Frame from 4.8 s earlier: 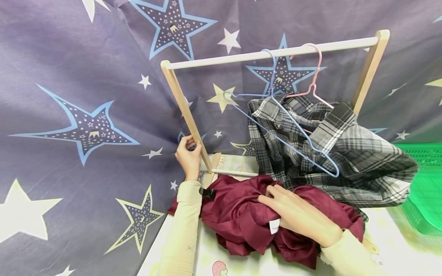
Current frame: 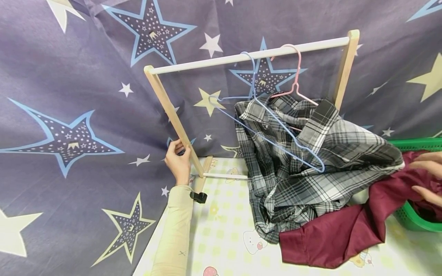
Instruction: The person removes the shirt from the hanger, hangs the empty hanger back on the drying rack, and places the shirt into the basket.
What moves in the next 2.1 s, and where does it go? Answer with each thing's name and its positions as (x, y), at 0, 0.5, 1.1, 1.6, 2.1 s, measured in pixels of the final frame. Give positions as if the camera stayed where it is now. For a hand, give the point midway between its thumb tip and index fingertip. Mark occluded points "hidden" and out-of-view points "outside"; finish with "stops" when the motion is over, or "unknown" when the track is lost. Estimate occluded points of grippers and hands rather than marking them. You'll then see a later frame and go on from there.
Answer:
maroon shirt: hidden (381, 203) (382, 202) (382, 200) (396, 192)

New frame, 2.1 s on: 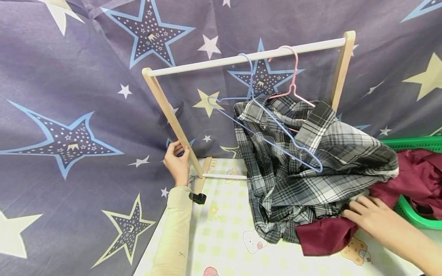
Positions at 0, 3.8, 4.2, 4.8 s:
maroon shirt: (394, 192) (428, 161) stops

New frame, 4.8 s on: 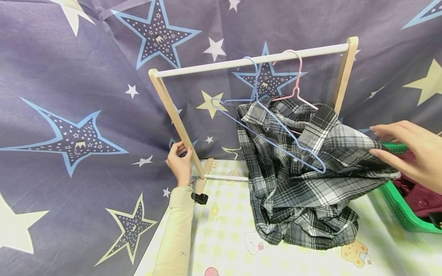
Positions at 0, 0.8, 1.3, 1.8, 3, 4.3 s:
black and gray plaid shirt: (305, 172) (305, 173) (304, 173) (304, 167) (302, 180) (299, 196)
pink hanger: (296, 97) (295, 98) (296, 97) (298, 91) (304, 109) (289, 154)
right hand: (365, 138) (339, 133) (342, 131) (344, 124) (344, 143) (323, 179)

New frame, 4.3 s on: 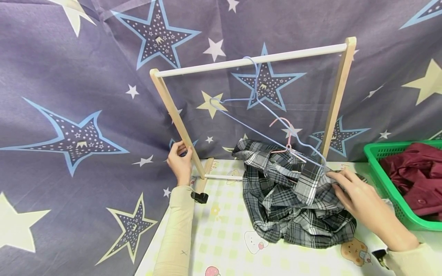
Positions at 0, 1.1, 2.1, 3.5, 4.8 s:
pink hanger: (288, 153) (284, 165) (282, 169) (282, 170) (275, 169)
left hand: (183, 143) (237, 164) (255, 169) (266, 168) (259, 164)
right hand: (321, 178) (316, 196) (314, 197) (290, 184) (310, 209)

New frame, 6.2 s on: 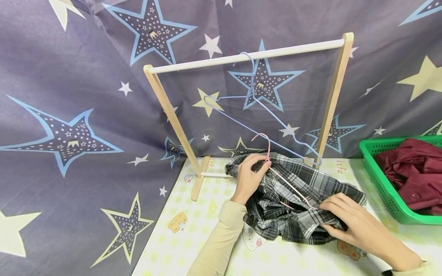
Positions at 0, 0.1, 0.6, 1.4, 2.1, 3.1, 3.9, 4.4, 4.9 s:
pink hanger: (269, 169) (269, 170) (262, 168) (258, 164) (261, 164) (278, 167) (297, 171) (303, 171) (311, 169)
left hand: (264, 160) (264, 160) (256, 156) (252, 151) (256, 152) (258, 163) (254, 169) (251, 168) (247, 166)
right hand: (312, 216) (310, 220) (317, 226) (314, 213) (302, 198) (328, 199) (357, 204) (370, 206) (385, 203)

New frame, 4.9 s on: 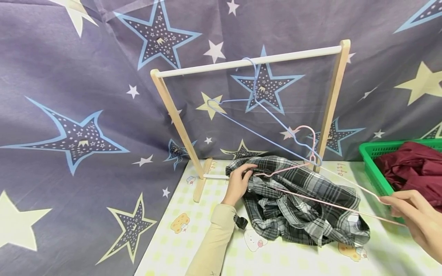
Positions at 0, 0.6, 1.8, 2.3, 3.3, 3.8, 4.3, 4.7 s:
pink hanger: (311, 169) (320, 158) (302, 171) (302, 171) (303, 164) (314, 143) (323, 120) (326, 101)
left hand: (248, 167) (247, 170) (217, 161) (188, 152) stops
right hand: (383, 203) (390, 197) (361, 206) (361, 209) (361, 200) (370, 185) (380, 164) (381, 148)

